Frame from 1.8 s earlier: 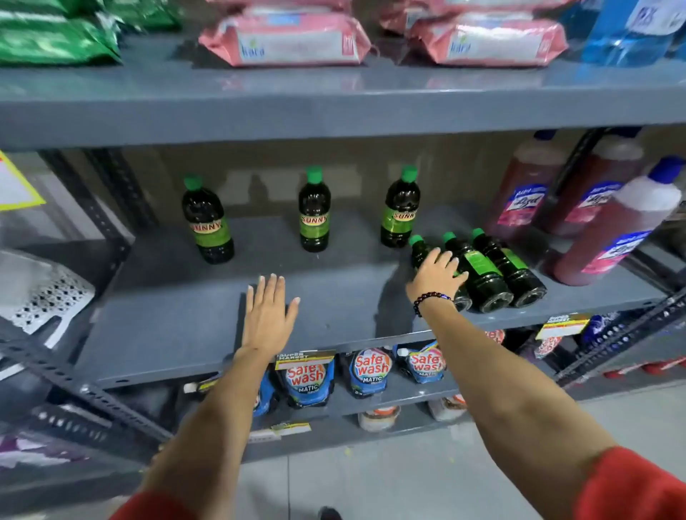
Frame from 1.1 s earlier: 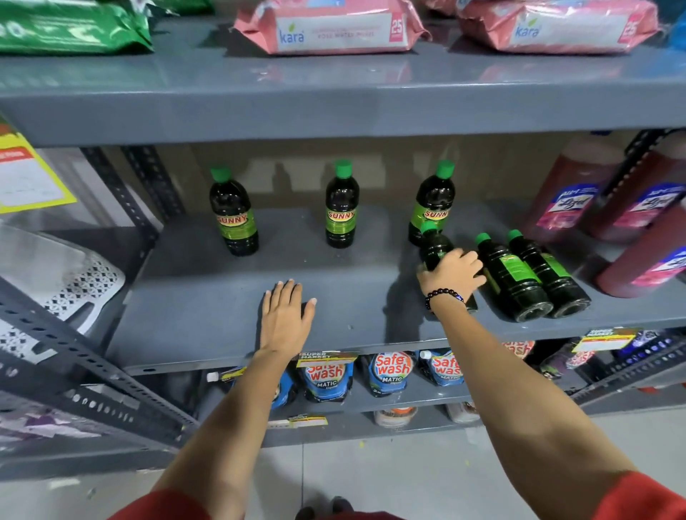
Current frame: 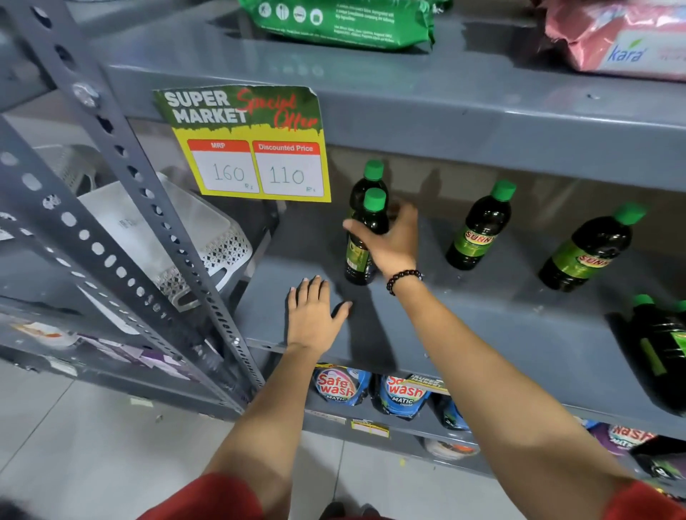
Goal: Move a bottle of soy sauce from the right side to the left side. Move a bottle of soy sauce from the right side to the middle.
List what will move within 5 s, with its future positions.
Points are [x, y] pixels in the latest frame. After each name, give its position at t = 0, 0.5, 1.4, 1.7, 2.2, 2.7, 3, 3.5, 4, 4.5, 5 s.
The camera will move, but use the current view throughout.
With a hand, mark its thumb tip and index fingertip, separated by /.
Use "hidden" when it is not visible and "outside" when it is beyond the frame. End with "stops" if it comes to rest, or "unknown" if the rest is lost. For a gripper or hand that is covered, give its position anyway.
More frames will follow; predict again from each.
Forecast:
dark bottle with green cap and label: [660, 350] [660, 350] [660, 350] [660, 350] [665, 351] [615, 308] [506, 263] [492, 263] [481, 260] [484, 259] [487, 261]
left hand: [345, 302]/[323, 282] [344, 300]/[322, 281] [343, 300]/[323, 282] [382, 308]/[367, 287] [430, 317]/[414, 291] stops
right hand: [343, 223]/[376, 211] [352, 201]/[363, 186] [371, 201]/[365, 177] [503, 261]/[508, 242] outside [608, 316]/[628, 320] [510, 286]/[521, 264] [498, 254]/[529, 247] [504, 232]/[502, 210] [507, 228]/[503, 206] [506, 227]/[505, 205]

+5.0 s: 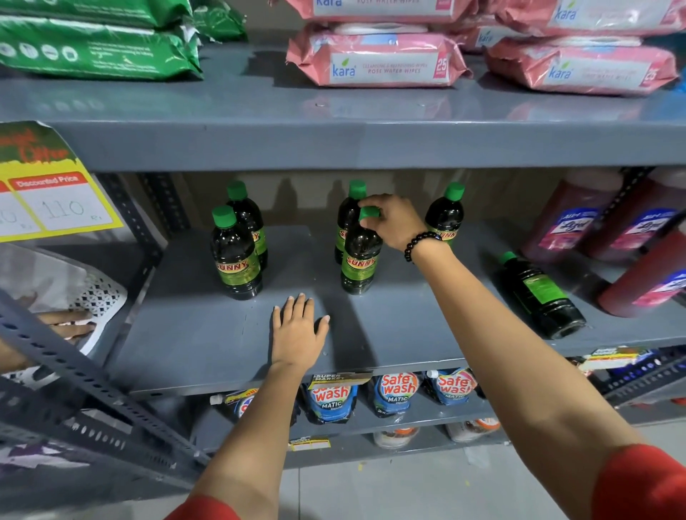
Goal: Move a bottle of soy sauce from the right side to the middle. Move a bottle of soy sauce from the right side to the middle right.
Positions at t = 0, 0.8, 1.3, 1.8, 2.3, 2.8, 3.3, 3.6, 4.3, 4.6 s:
dark bottle with green cap and label: [542, 296] [561, 290] [542, 268] [473, 255] [476, 255] [474, 256] [470, 254] [469, 253] [465, 267] [479, 292]
left hand: [324, 315]/[308, 297] [415, 321]/[392, 299] stops
right hand: [361, 220]/[357, 201] [526, 299]/[558, 277] [504, 267]/[523, 265] [450, 274]/[460, 248] [463, 217]/[466, 208] [465, 222]/[468, 214] [469, 221]/[460, 204] [460, 244]/[493, 220] [442, 293]/[461, 282] [455, 320]/[472, 303]

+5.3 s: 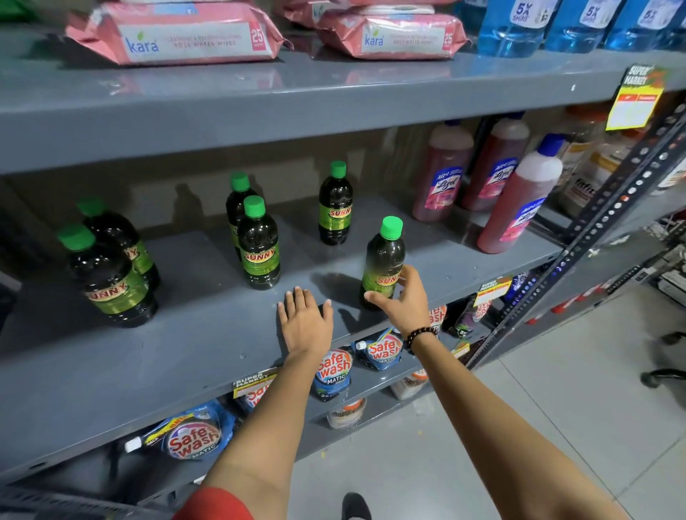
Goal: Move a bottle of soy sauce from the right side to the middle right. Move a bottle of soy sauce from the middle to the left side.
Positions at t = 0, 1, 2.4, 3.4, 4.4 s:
dark bottle with green cap and label: [110, 279] [110, 279] [110, 279] [113, 291] [116, 339]
dark bottle with green cap and label: [258, 246] [258, 245] [282, 293] stops
left hand: [324, 301]/[301, 289] [204, 329]/[179, 320] [166, 341]/[140, 335] [96, 367]/[64, 354] [92, 365]/[62, 355]
right hand: [370, 290]/[394, 275] [245, 263]/[272, 248] [215, 352]/[237, 349] [91, 310]/[131, 284] [95, 374]/[132, 327]

